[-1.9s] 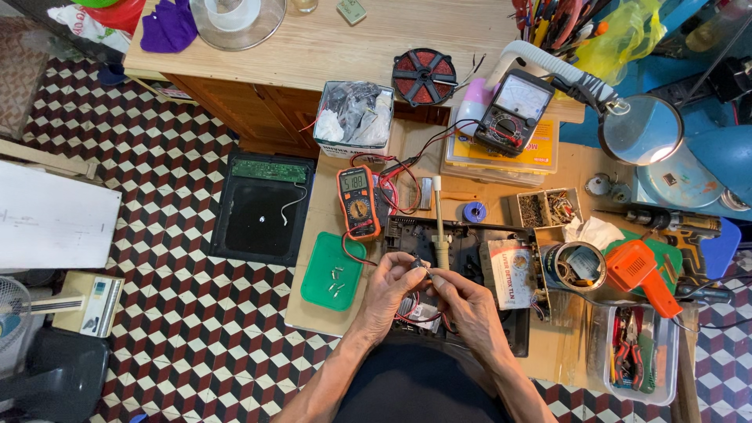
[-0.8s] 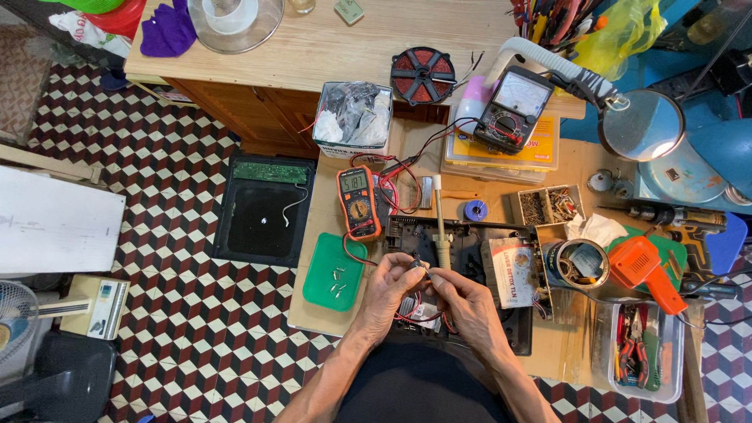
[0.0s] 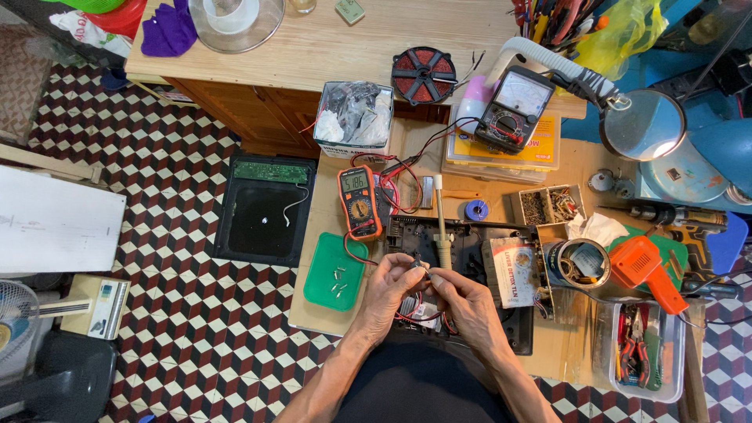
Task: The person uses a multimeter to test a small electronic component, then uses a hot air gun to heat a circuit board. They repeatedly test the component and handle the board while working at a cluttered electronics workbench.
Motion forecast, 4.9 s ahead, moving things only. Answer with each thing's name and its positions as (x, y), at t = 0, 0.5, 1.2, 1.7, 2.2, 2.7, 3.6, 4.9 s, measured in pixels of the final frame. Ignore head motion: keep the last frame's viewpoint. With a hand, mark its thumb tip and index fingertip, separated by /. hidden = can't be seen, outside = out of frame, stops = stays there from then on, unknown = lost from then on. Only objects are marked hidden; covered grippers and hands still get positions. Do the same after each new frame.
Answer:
small black capacitor: (417, 264) (417, 266) (417, 266) (415, 266) (409, 270) (424, 251) (634, 281) hidden
red multimeter probe: (431, 282) (431, 283) (432, 284) (429, 283) (423, 289) (456, 269) stops
left hand: (416, 271)/(412, 260) (417, 272)/(412, 261) (417, 272)/(412, 261) (416, 271)/(411, 262) (404, 261)/(399, 252) (433, 261)/(424, 237) (653, 305)/(649, 266) (704, 228)/(681, 198)
right hand: (440, 279)/(426, 274) (440, 281)/(426, 274) (439, 280)/(425, 274) (438, 279)/(425, 273) (425, 295)/(432, 288) (432, 301)/(452, 273) (650, 292)/(634, 274) (700, 199)/(685, 195)

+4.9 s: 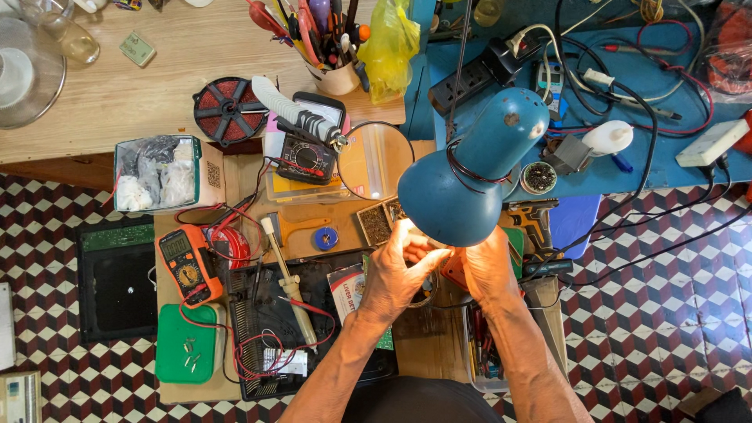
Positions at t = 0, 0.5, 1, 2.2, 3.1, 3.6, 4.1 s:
small black capacitor: hidden hidden (357, 296) (351, 329) hidden hidden hidden
green circuit board: (382, 317) (382, 317) (382, 317) (371, 309) (392, 323) (402, 321) (415, 324)
left hand: (447, 255)/(430, 225) (440, 250)/(416, 228) (365, 308)/(343, 290) (364, 325)/(353, 322) (363, 367)/(372, 354) (378, 367)/(385, 355) (405, 391)/(404, 376)
right hand: (456, 218)/(450, 212) (443, 240)/(438, 224) (412, 287)/(408, 260) (431, 373)/(429, 354) (382, 372)/(407, 319) (383, 372)/(424, 307) (395, 373)/(417, 304)

